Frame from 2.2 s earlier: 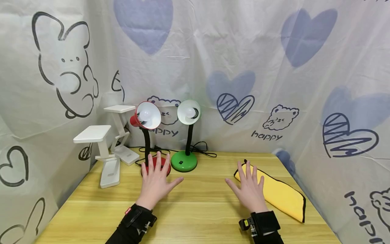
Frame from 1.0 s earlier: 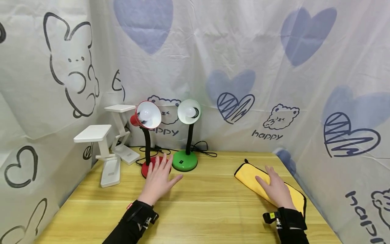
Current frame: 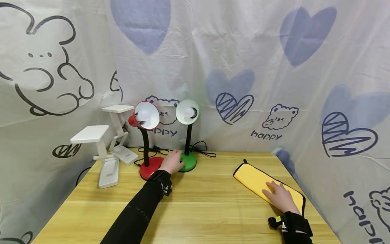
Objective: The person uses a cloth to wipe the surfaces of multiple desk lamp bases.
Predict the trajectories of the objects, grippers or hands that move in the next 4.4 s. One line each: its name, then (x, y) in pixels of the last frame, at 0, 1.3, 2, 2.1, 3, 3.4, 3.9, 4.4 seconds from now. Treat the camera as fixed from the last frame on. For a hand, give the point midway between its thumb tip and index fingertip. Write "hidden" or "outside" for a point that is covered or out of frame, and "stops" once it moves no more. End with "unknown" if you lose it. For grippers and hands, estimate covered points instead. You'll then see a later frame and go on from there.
green desk lamp: (188, 138) (194, 143) (194, 150) (195, 152) (194, 156) stops
yellow cloth with black trim: (266, 186) (265, 185) (266, 184) (267, 183) (259, 188) (255, 190) (251, 176) (251, 166)
left hand: (182, 158) (195, 177) (201, 191) (201, 193) (195, 165) (194, 170) stops
right hand: (263, 187) (263, 187) (263, 186) (263, 185) (272, 187) (261, 185) (262, 169) (263, 168)

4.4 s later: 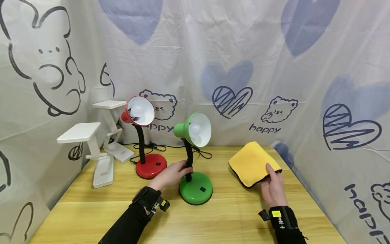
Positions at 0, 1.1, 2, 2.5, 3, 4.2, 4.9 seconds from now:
yellow cloth with black trim: (253, 164) (243, 172) (209, 176) (208, 173) (206, 167) (207, 174) (208, 173)
right hand: (263, 163) (246, 164) (201, 197) (195, 190) (193, 180) (193, 190) (198, 193)

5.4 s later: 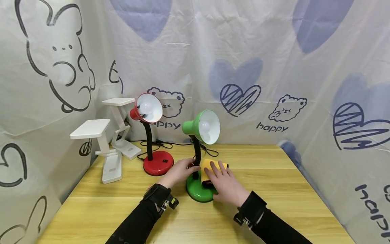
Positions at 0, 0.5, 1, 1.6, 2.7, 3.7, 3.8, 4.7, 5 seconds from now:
yellow cloth with black trim: (213, 169) (212, 170) (210, 185) (210, 167) (204, 185) (212, 186) (216, 185) (209, 165) (213, 173)
right hand: (207, 183) (208, 177) (205, 195) (202, 174) (193, 200) (204, 200) (207, 196) (201, 171) (205, 182)

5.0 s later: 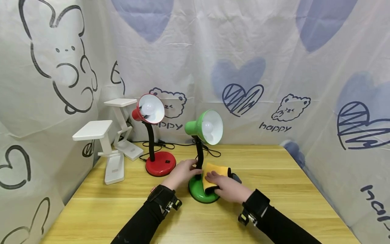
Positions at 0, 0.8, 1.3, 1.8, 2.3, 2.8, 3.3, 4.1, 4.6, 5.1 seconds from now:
yellow cloth with black trim: (216, 174) (214, 180) (216, 169) (215, 175) (212, 186) (216, 171) (215, 177) (214, 182) (210, 167) (211, 172)
right hand: (208, 183) (201, 192) (202, 176) (202, 186) (199, 199) (203, 178) (202, 188) (201, 193) (203, 169) (196, 167)

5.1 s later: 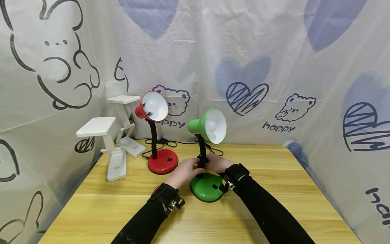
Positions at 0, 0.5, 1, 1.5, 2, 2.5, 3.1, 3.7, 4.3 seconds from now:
yellow cloth with black trim: (213, 171) (224, 180) (223, 195) (203, 185) (199, 192) (219, 188) (228, 181) (213, 168) (229, 183)
right hand: (198, 166) (215, 173) (215, 198) (194, 199) (189, 194) (211, 202) (219, 172) (200, 167) (220, 175)

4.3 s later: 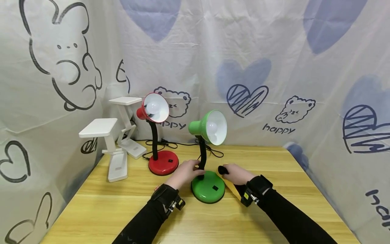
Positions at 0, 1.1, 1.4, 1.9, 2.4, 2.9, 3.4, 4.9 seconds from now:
yellow cloth with black trim: (230, 184) (210, 192) (204, 193) (202, 198) (211, 200) (233, 191) (229, 179) (235, 186)
right hand: (221, 176) (198, 206) (190, 196) (190, 198) (203, 210) (225, 195) (220, 170) (226, 184)

